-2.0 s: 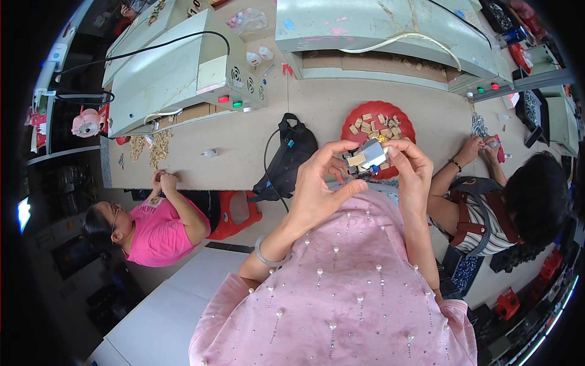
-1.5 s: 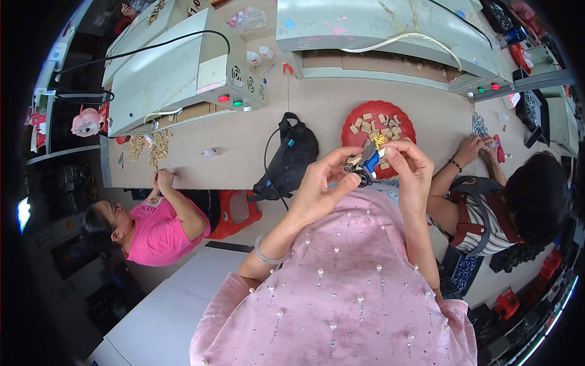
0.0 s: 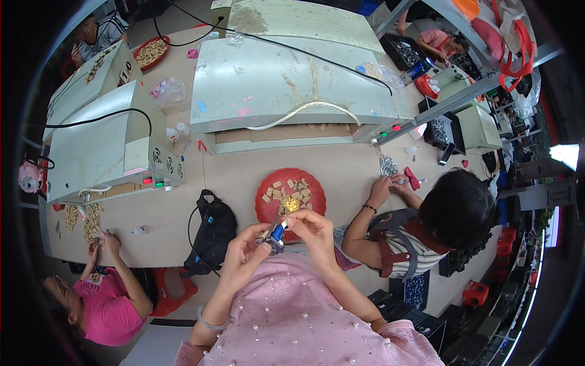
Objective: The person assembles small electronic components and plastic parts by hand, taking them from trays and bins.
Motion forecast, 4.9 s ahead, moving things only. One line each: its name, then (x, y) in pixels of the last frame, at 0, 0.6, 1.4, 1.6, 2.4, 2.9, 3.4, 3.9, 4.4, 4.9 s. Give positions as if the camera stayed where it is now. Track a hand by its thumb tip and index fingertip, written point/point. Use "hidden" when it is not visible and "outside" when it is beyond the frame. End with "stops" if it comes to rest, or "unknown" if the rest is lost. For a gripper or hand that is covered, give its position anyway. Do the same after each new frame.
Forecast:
left hand: (269, 246)/(271, 228) (259, 246)/(261, 230) (257, 233)/(271, 228) (262, 235)/(271, 225) (257, 236)/(286, 248) (258, 237)/(290, 255) (259, 239)/(289, 254) (262, 238)/(290, 246) (263, 237)/(290, 245) (259, 233)/(292, 247)

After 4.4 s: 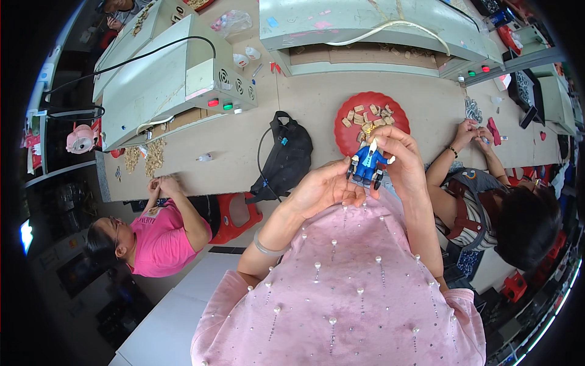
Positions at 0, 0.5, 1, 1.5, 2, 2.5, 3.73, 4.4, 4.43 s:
blue-suited toy figure in a wheelchair: (367, 165) (365, 162) (368, 166) (365, 168) (363, 163) (356, 167) (352, 157) (347, 142) (346, 142)
left hand: (344, 157)/(373, 171) (340, 152)/(375, 173) (343, 157)/(374, 180) (340, 159)/(370, 180) (339, 154)/(362, 156) (335, 158)/(356, 159) (334, 151)/(346, 149) (333, 138)/(341, 114) (333, 138)/(341, 112)
right hand: (381, 138)/(373, 142) (377, 137)/(370, 141) (377, 141)/(370, 143) (376, 143)/(369, 144) (379, 139)/(368, 139) (373, 143)/(363, 141) (375, 139)/(368, 140) (368, 150)/(367, 125) (367, 151)/(366, 125)

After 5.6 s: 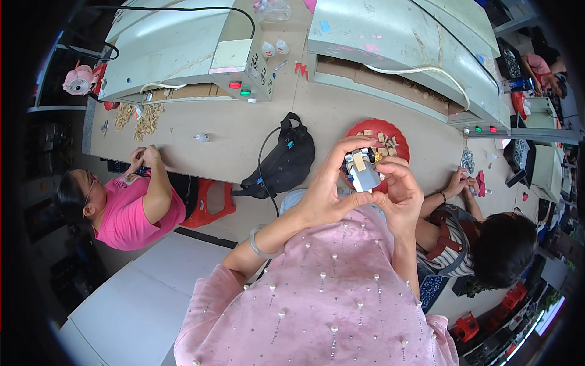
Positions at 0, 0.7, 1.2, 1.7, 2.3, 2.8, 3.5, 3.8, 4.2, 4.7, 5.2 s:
left hand: (375, 200)/(367, 143) (372, 202)/(373, 146) (356, 180)/(367, 137) (339, 148)/(375, 150) (336, 143)/(370, 155) (330, 140)/(369, 162) (344, 150)/(366, 147) (344, 151)/(365, 148) (364, 182)/(360, 144) (363, 180)/(358, 145) (358, 169)/(369, 152)
right hand: (368, 200)/(379, 165) (367, 196)/(384, 166) (368, 191)/(387, 163) (367, 187)/(384, 159) (365, 190)/(382, 160) (370, 187)/(382, 162) (358, 191)/(380, 164) (360, 190)/(381, 164) (373, 181)/(392, 157) (374, 182)/(389, 157) (371, 185)/(386, 155)

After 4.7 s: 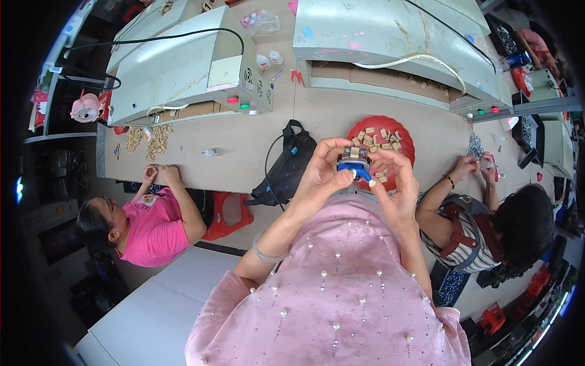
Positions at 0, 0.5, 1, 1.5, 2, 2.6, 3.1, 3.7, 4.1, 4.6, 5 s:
blue-suited toy figure in a wheelchair: (354, 164) (359, 166) (363, 160) (365, 160) (365, 159) (362, 156) (361, 155) (355, 152) (357, 154) (363, 154) (366, 157)
left hand: (354, 177)/(348, 143) (348, 166)/(361, 149) (358, 181)/(362, 152) (363, 184)/(364, 155) (363, 182)/(364, 157) (360, 177)/(362, 155) (358, 176)/(361, 155) (353, 173)/(354, 150) (353, 173)/(356, 150) (360, 174)/(362, 151) (364, 178)/(366, 156)
right hand: (370, 178)/(381, 150) (368, 181)/(379, 149) (375, 171)/(378, 146) (377, 170)/(380, 147) (378, 168)/(379, 147) (391, 160)/(380, 148) (394, 159)/(380, 150) (394, 161)/(374, 183) (391, 159)/(373, 180) (396, 157)/(389, 154) (399, 159)/(394, 152)

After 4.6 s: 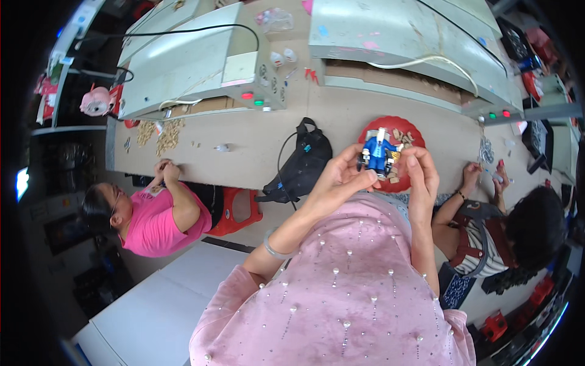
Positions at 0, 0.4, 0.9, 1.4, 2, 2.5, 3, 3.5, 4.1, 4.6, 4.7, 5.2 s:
blue-suited toy figure in a wheelchair: (378, 154) (381, 157) (384, 160) (384, 161) (383, 163) (387, 170) (389, 167) (387, 164) (388, 160) (388, 162) (388, 164) (379, 173)
left hand: (375, 173)/(376, 150) (379, 177)/(380, 156) (381, 181)/(382, 160) (381, 186)/(380, 163) (384, 189)/(379, 167) (384, 192)/(379, 178) (382, 190)/(373, 183) (376, 181)/(373, 186) (375, 177)/(377, 187) (375, 190)/(370, 182) (374, 190)/(367, 169) (387, 198)/(388, 152)
right hand: (411, 158)/(403, 155) (414, 160)/(408, 152) (407, 163)/(407, 154) (406, 161)/(404, 152) (408, 160)/(404, 156) (408, 158)/(402, 158) (407, 156)/(396, 154) (407, 159)/(399, 161) (406, 157)/(398, 157) (405, 161)/(403, 165) (405, 162)/(403, 165) (399, 165)/(386, 165)

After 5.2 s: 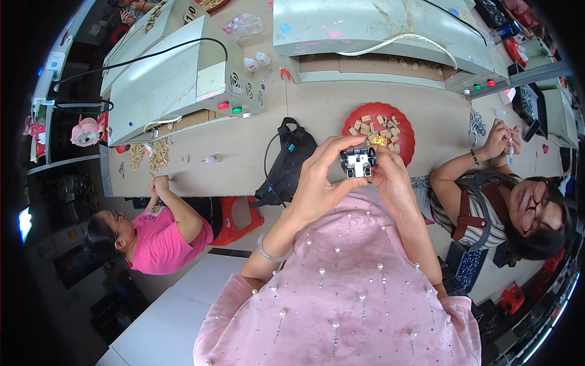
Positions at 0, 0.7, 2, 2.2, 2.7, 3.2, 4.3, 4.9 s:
left hand: (369, 186)/(362, 140) (366, 176)/(353, 139) (342, 155)/(358, 144) (353, 167)/(364, 151) (359, 170)/(367, 162) (364, 170)/(368, 163) (365, 176)/(363, 156) (368, 188)/(367, 147)
right hand: (379, 150)/(365, 153) (373, 153)/(356, 157) (379, 155)/(379, 183) (383, 150)/(384, 182) (383, 153)/(375, 147) (378, 152)/(369, 147) (371, 160)/(370, 153) (388, 147)/(384, 143)

